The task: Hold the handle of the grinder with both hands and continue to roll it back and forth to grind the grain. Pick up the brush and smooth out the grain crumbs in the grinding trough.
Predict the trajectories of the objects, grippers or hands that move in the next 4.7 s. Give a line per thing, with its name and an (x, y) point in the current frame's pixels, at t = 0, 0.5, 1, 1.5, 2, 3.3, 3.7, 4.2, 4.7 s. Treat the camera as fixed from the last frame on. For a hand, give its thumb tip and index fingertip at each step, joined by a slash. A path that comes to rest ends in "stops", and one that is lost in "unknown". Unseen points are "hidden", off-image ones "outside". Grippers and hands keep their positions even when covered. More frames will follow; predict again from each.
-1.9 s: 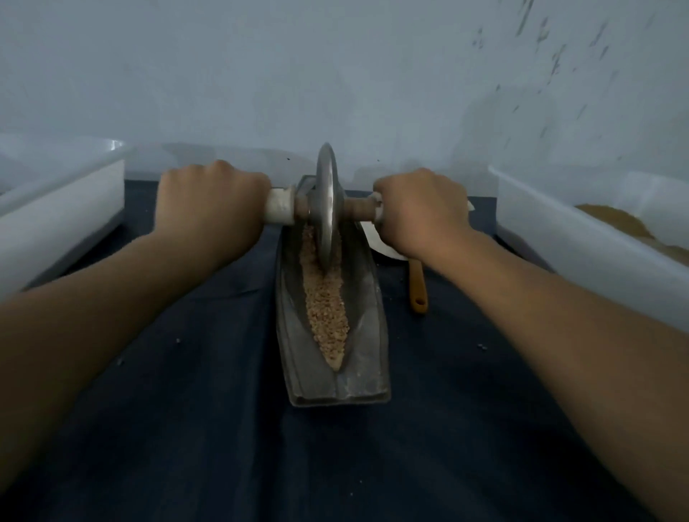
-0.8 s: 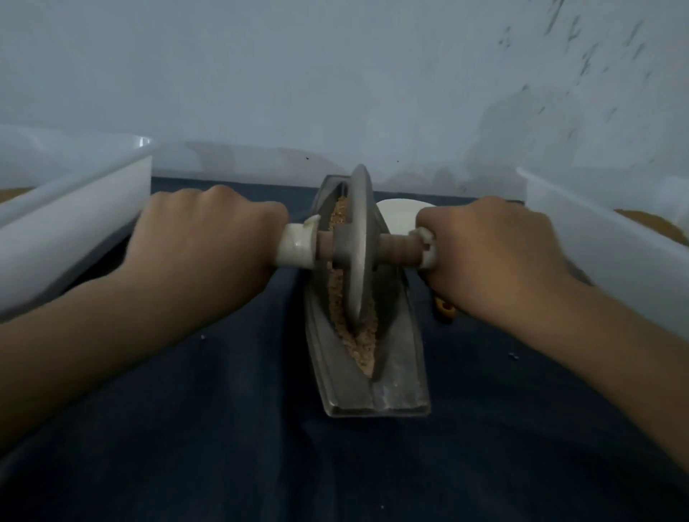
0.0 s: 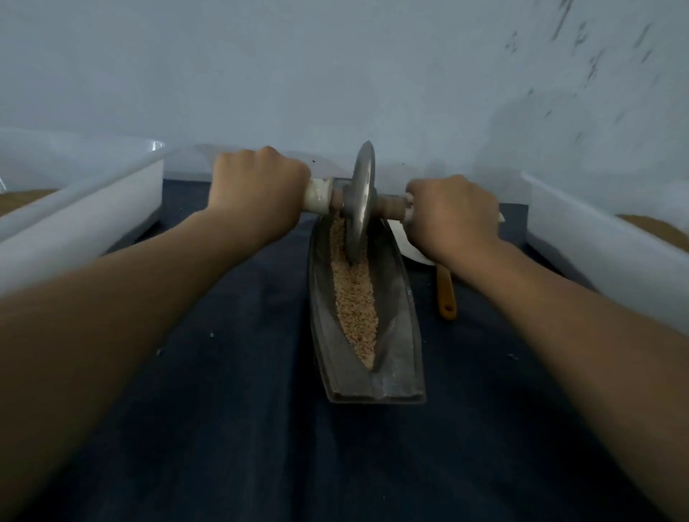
metal grinding wheel with white handles: (361, 201) (369, 248) (349, 206) (331, 200) (237, 136) (244, 139) stops
orange-handled brush: (444, 282) (444, 282) (444, 282) (444, 282) (442, 266) (375, 165) (370, 187) (387, 178) (368, 210)
left hand: (281, 193)/(283, 192) (262, 242)/(258, 238) (275, 215)/(272, 212) (284, 223)/(273, 225) (251, 205)/(245, 210) (258, 204)/(245, 209) stops
right hand: (418, 212)/(417, 214) (439, 267)/(449, 260) (420, 209)/(417, 210) (401, 145)/(392, 134) (435, 277)/(456, 285) (382, 164)/(374, 156) (364, 188)/(360, 182) (393, 153)/(386, 178) (362, 195)/(361, 218)

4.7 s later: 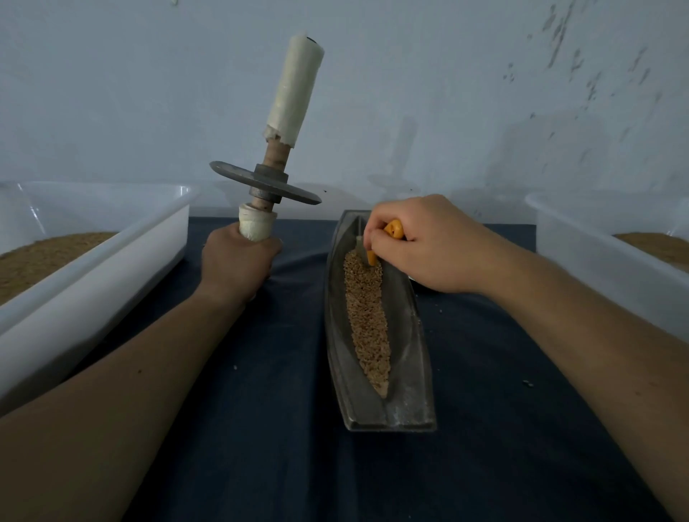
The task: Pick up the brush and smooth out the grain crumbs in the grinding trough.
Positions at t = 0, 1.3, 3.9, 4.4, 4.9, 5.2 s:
metal grinding wheel with white handles: (266, 183) (269, 184) (275, 185) stops
orange-handled brush: (377, 244) (377, 232) hidden (348, 284) (365, 262) (388, 199)
right hand: (371, 232)/(371, 254) (377, 206)/(376, 235) unknown

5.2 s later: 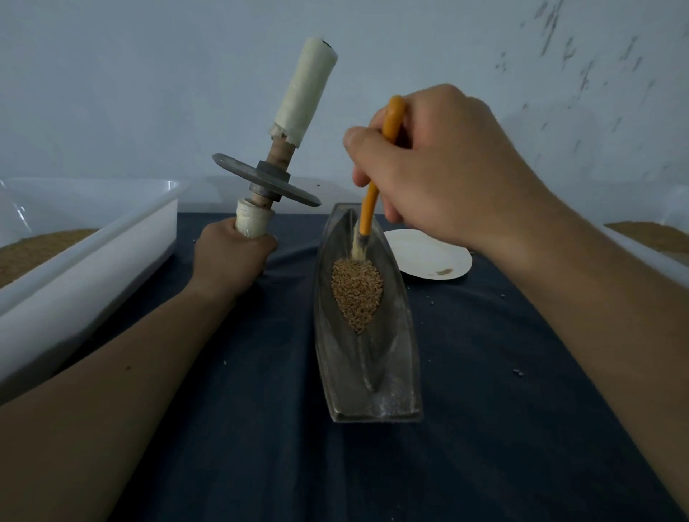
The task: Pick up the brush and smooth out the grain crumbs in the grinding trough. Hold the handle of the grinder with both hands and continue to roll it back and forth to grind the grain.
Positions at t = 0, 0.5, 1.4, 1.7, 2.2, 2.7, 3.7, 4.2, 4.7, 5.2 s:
metal grinding wheel with white handles: (267, 180) (269, 181) (271, 181) (272, 182) (272, 182) (274, 183) (302, 200) (345, 235) (359, 245) (356, 229)
orange-handled brush: (374, 188) (371, 221) (398, 180) (448, 199) (443, 275) (444, 287) stops
left hand: (274, 238)/(262, 243) (274, 238)/(263, 243) (274, 239)/(263, 243) (275, 240)/(264, 244) (276, 240)/(264, 244) (279, 240)/(266, 244) (280, 243)/(270, 248) (299, 247)/(282, 251) (292, 247)/(285, 245) (301, 245)/(296, 233)
right hand: (354, 136)/(374, 175) (370, 191)/(372, 224) (413, 139)/(401, 172) (456, 180)/(447, 203) (440, 287)/(433, 285) (439, 302)/(438, 302) (406, 211)/(371, 112) (405, 234)/(393, 214) (409, 263)/(420, 263) (395, 247)/(410, 244)

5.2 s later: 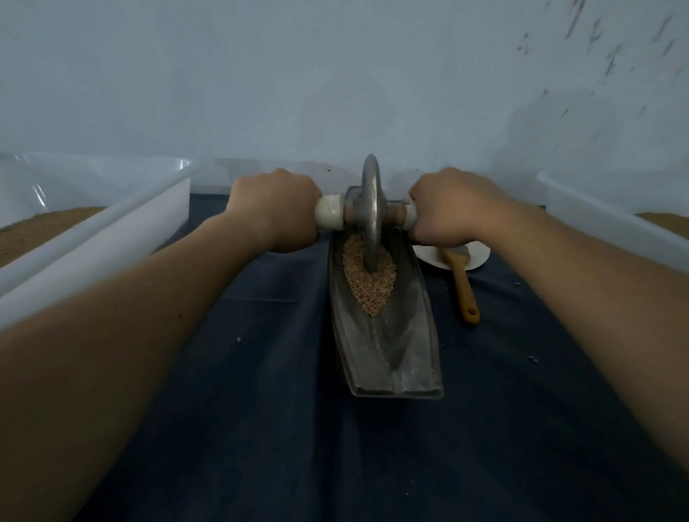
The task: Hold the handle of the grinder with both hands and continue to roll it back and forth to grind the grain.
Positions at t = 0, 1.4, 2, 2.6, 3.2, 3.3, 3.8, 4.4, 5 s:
metal grinding wheel with white handles: (370, 212) (389, 284) (379, 269) (365, 224) (373, 248) (371, 256) (365, 213) (368, 235) (367, 218)
left hand: (314, 227)/(309, 215) (289, 316)/(273, 301) (297, 301)/(298, 288) (314, 251)/(300, 243) (306, 282)/(299, 266) (298, 292)/(291, 281) (315, 225)/(301, 219) (308, 248)/(296, 244) (315, 242)/(302, 235)
right hand: (409, 231)/(425, 229) (468, 334)/(443, 279) (449, 298)/(453, 293) (421, 242)/(423, 234) (438, 269)/(436, 261) (441, 282)/(439, 271) (424, 211)/(422, 210) (425, 246)/(429, 242) (417, 222)/(424, 220)

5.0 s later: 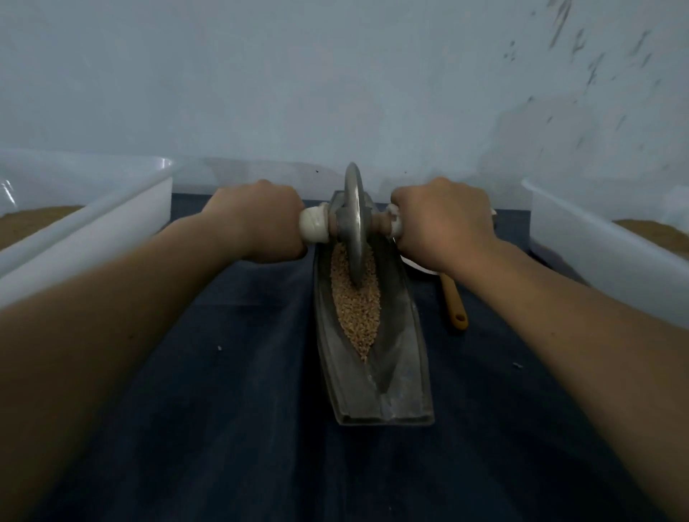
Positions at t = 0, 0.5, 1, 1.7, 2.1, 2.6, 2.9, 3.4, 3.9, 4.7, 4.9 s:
metal grinding wheel with white handles: (354, 223) (372, 266) (357, 236) (364, 243) (369, 249) (373, 271) (361, 230) (367, 272) (363, 260) (372, 264) (375, 263)
left hand: (301, 246)/(288, 239) (286, 279)/(269, 265) (298, 252)/(288, 245) (302, 252)/(290, 245) (290, 253)/(278, 243) (276, 273)/(262, 262) (312, 231)/(299, 224) (296, 271)/(278, 258) (291, 280)/(282, 266) (288, 286)/(303, 233) (289, 285)/(289, 258)
right hand: (404, 228)/(411, 225) (437, 300)/(439, 286) (417, 251)/(424, 248) (421, 256)/(429, 252) (432, 264)/(442, 261) (456, 301)/(464, 286) (417, 240)/(422, 238) (449, 299)/(449, 282) (436, 280)/(433, 271) (450, 299)/(434, 254) (435, 296)/(442, 279)

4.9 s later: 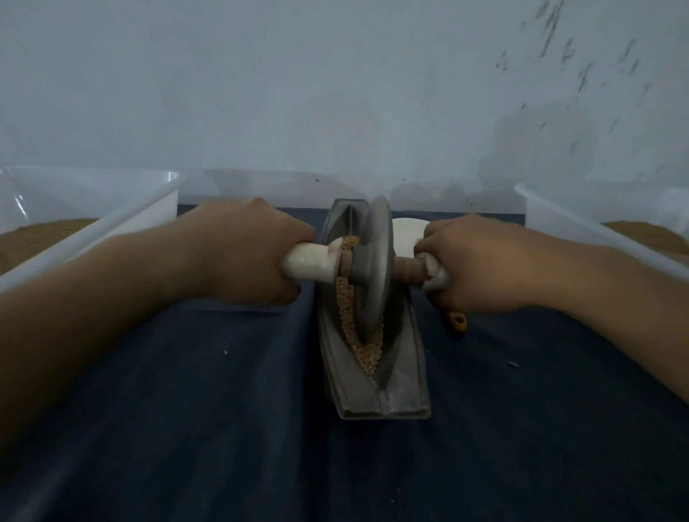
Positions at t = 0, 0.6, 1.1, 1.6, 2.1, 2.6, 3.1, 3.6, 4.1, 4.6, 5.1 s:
metal grinding wheel with white handles: (374, 268) (366, 270) (356, 244) (358, 238) (373, 279) (371, 273) (354, 235) (362, 244) (381, 279) (367, 269) (348, 228)
left hand: (292, 291)/(292, 265) (296, 295)/(295, 259) (304, 257)/(295, 242) (308, 249)/(301, 232) (288, 308)/(298, 284) (281, 296)/(278, 275) (287, 246)/(283, 234) (302, 252)/(306, 239) (275, 285)/(286, 266) (275, 285)/(280, 266) (297, 239)/(293, 234)
right hand: (432, 299)/(438, 282) (437, 308)/(424, 261) (414, 263)/(428, 255) (412, 251)/(415, 244) (443, 331)/(431, 300) (440, 324)/(442, 303) (425, 252)/(427, 246) (417, 272)/(419, 264) (471, 342)/(466, 324) (451, 305)/(449, 289) (421, 238)/(418, 238)

